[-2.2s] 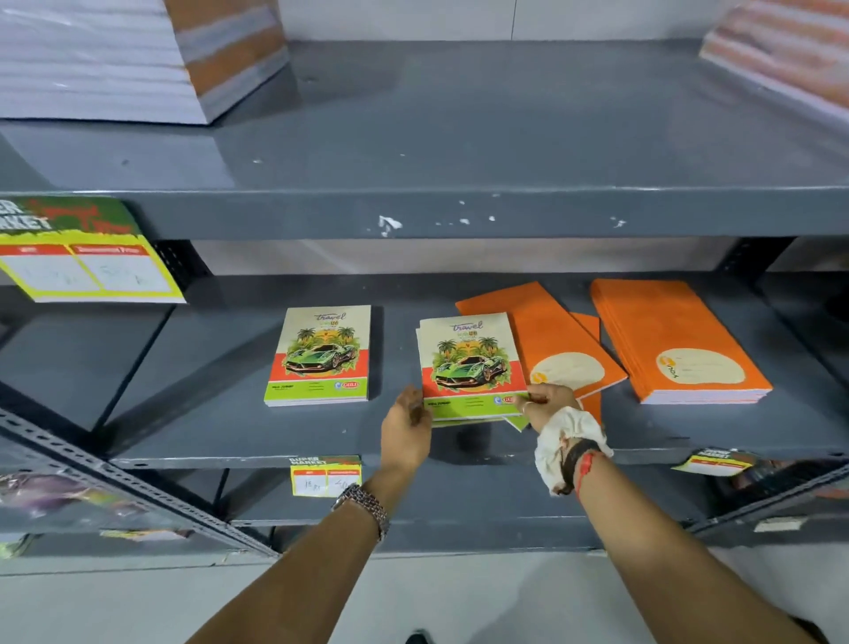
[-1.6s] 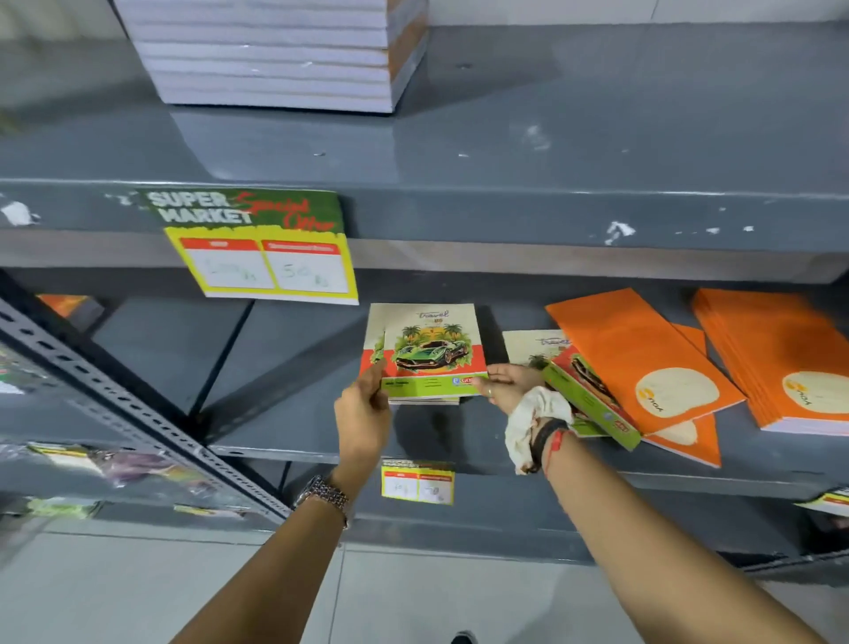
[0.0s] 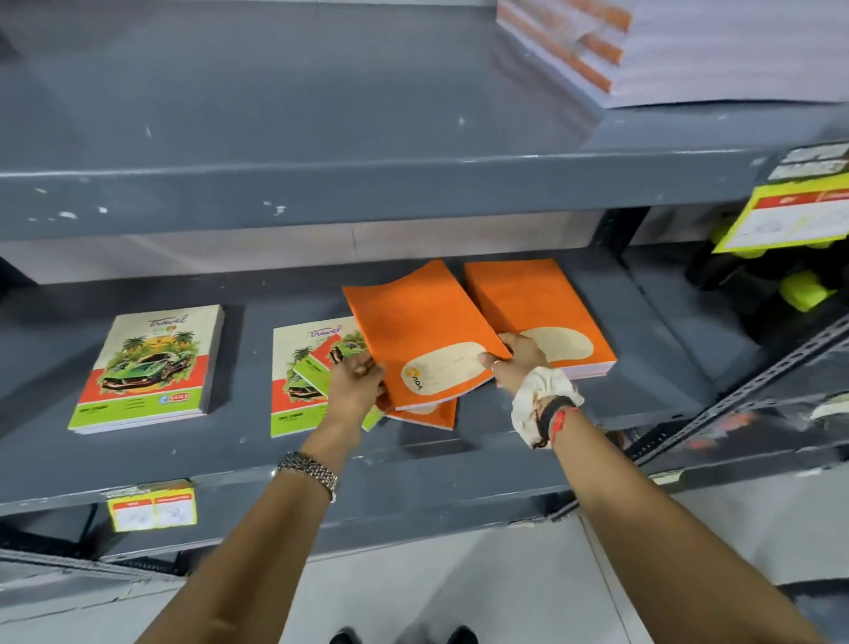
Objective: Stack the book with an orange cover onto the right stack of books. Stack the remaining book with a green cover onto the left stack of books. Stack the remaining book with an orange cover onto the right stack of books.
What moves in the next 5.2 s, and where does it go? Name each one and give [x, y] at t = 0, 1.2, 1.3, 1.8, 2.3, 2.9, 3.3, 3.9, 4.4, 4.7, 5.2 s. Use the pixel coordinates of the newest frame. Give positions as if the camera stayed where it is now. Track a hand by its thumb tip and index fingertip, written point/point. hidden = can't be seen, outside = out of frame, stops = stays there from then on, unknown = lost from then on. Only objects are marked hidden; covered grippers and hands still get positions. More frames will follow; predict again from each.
orange notebook: [424, 332] [541, 315] [541, 315] [541, 315] [541, 315] [541, 315] [541, 315] [541, 315] hidden hidden hidden
green car-cover notebook: [328, 367] [380, 361] [377, 362] [252, 360] [146, 363] stops
orange notebook: [427, 413] [427, 413] [427, 413] [427, 413] [427, 413] [398, 349] [401, 354] [426, 320] [535, 312] stops
green car-cover notebook: [300, 380] [300, 380] [300, 380] [300, 380] [300, 380] [300, 380] [300, 380] [300, 380] [300, 380] [300, 380] [327, 371]
left hand: [386, 367]/[390, 362] [321, 363]/[329, 339] [313, 367]/[319, 344] [170, 382]/[176, 355] [75, 416]/[80, 381] [219, 397]/[228, 362] [338, 389]/[350, 374] [375, 376]/[374, 365] [508, 360]/[511, 358] [445, 360]/[438, 346] [299, 408]/[275, 380]
right hand: [491, 352]/[495, 343] [410, 402]/[413, 399] [385, 402]/[393, 405] [274, 395]/[287, 377] [190, 384]/[198, 362] [389, 385]/[409, 371] [426, 406]/[452, 405] [477, 369]/[482, 349] [610, 347]/[608, 335] [595, 338]/[606, 317] [389, 396]/[406, 380]

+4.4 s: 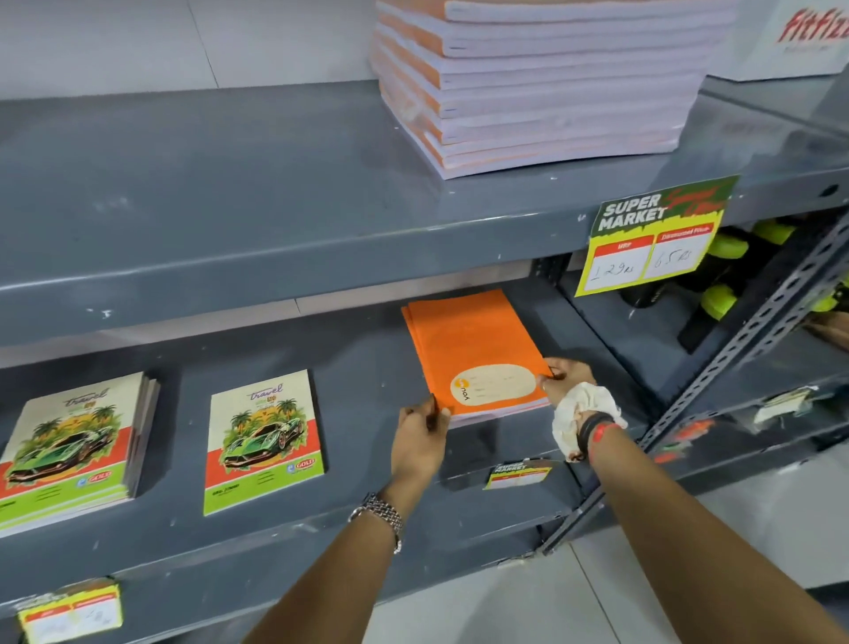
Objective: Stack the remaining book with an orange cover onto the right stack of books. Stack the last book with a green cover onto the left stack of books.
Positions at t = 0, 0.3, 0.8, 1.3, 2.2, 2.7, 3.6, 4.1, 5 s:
green car-cover notebook: [263, 440] [263, 440] [267, 435] [235, 444] [69, 448] [50, 452] [74, 446] stops
left hand: [444, 405]/[449, 401] [381, 412]/[376, 397] [232, 481]/[207, 453] [159, 483]/[155, 458] outside outside outside outside outside
right hand: [544, 378]/[543, 366] [528, 372]/[538, 350] [327, 456]/[347, 436] [271, 483]/[279, 472] [92, 465]/[139, 436] [112, 500]/[109, 451] [135, 489]/[119, 468] [114, 504]/[109, 475] [114, 505]/[120, 465]

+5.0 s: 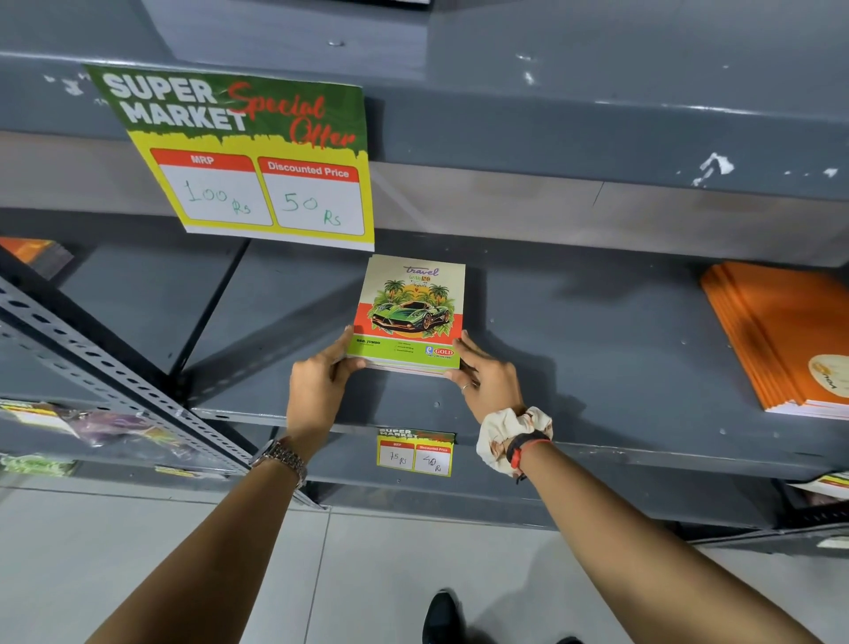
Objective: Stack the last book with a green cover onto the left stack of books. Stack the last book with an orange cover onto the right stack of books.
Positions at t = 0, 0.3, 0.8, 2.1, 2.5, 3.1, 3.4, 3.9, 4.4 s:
orange notebook: [793, 335] [793, 335] [793, 335] [793, 335] [793, 335] [793, 335] [793, 335] [800, 333] [824, 336]
left hand: [356, 357]/[347, 326] [352, 355]/[349, 329] [361, 362]/[354, 332] [327, 325]/[358, 329] unknown

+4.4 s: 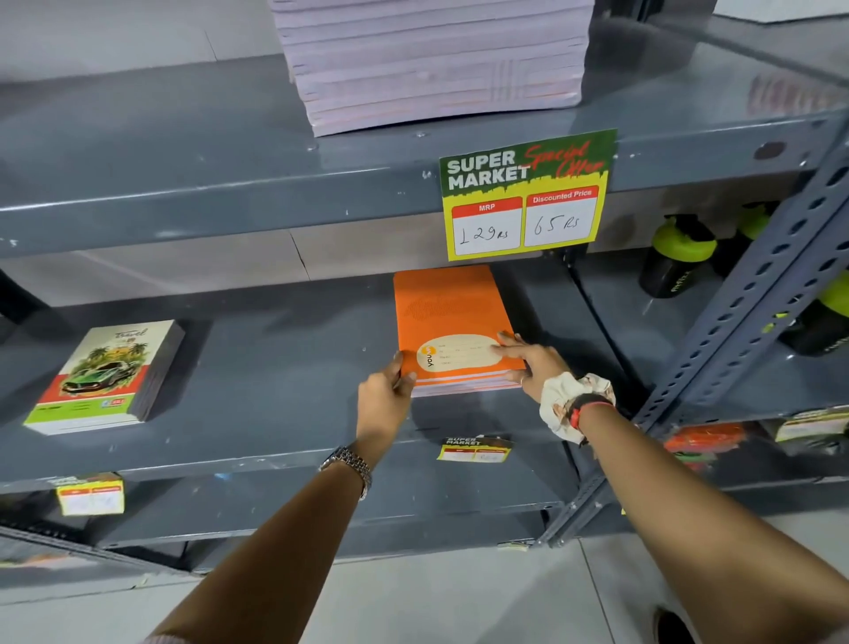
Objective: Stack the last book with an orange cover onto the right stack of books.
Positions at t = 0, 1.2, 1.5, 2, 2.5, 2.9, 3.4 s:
left hand: [412, 371]/[402, 348] [389, 317]/[417, 325] [392, 317]/[426, 321] [396, 320]/[427, 320] [429, 364]/[418, 320] [418, 382]/[427, 355] [415, 379]/[415, 340]
right hand: [516, 377]/[495, 345] [532, 321]/[518, 330] [536, 321]/[516, 329] [527, 333]/[519, 333] [486, 375]/[492, 323] [513, 372]/[498, 347] [509, 381]/[503, 339]

